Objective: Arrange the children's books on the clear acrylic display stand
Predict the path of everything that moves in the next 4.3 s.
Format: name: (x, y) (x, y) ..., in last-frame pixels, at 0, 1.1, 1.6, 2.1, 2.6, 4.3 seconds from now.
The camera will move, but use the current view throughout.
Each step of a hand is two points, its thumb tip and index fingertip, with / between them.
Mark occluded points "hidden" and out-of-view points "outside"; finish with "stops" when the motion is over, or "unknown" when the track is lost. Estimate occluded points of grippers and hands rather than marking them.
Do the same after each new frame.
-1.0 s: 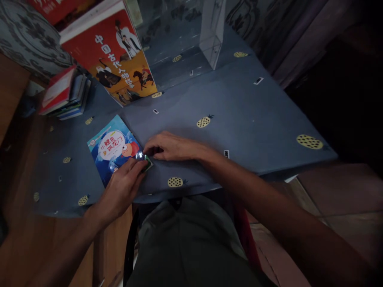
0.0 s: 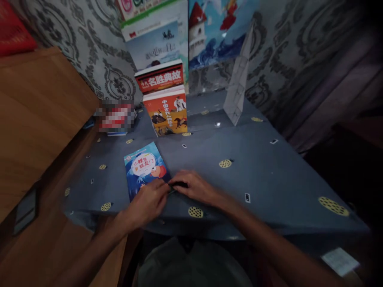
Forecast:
left hand: (164, 191)/(171, 191) (127, 162)/(129, 157) (127, 162)/(128, 157) (128, 162)/(128, 156) (167, 193)/(174, 188) (139, 186)/(138, 175)
right hand: (173, 187)/(165, 186) (142, 163)/(143, 155) (146, 170)/(147, 159) (160, 173)/(157, 165) (174, 156)/(171, 160) (165, 190)/(163, 176)

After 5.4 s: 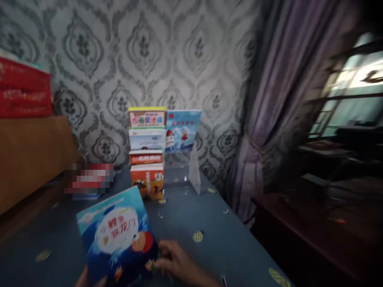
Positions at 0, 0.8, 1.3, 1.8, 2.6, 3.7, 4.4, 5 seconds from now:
blue picture book with carp cover: (120, 239) (145, 230) (160, 224) (166, 215) (166, 216) (179, 201) (195, 110) (185, 127)

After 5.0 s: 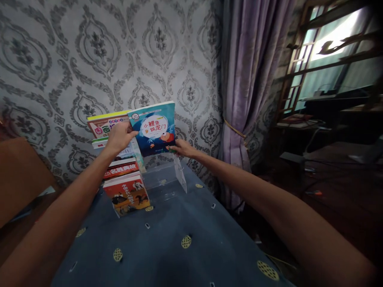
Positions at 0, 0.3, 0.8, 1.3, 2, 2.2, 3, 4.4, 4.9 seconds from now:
blue picture book with carp cover: (154, 130) (154, 132) (152, 135) (152, 136) (157, 148) stops
right hand: (167, 148)/(172, 150) (168, 149)/(173, 151) (168, 151)/(173, 155) (166, 151)/(173, 155) (167, 152)/(174, 152) (168, 151)/(173, 151) (169, 149)/(173, 152) (164, 156)/(159, 152) (163, 158)/(157, 155)

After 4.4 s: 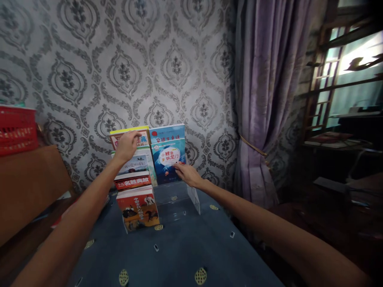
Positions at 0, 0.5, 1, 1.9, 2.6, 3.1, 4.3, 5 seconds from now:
red hidden-picture puzzle book: (73, 210) (73, 210) (73, 210) (80, 206) (76, 229) outside outside hidden
left hand: (137, 137)/(142, 138) (113, 171)/(119, 171) (112, 194)/(117, 193) (87, 215)/(89, 212) (79, 253)/(86, 249) outside outside unknown
right hand: (176, 171)/(172, 167) (175, 173)/(169, 169) (177, 176)/(171, 173) (173, 217)/(164, 218) (155, 254)/(147, 260) (147, 267)/(140, 271) (148, 267)/(144, 264) unknown

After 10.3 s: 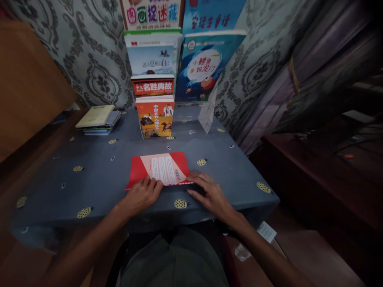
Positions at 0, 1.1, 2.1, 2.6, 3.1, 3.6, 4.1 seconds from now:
red hidden-picture puzzle book: (160, 171) (171, 173) (170, 176) stops
left hand: (152, 188)/(158, 186) (146, 169)/(146, 174) (150, 171)/(152, 163) (152, 174)/(151, 163) (152, 175)/(151, 163) (152, 175)/(151, 163) (165, 159)/(164, 150)
right hand: (188, 189)/(183, 180) (176, 151)/(181, 136) (168, 153)/(167, 146) (171, 152)/(172, 146) (174, 165)/(176, 155) (180, 189)/(181, 174) (182, 193)/(182, 178)

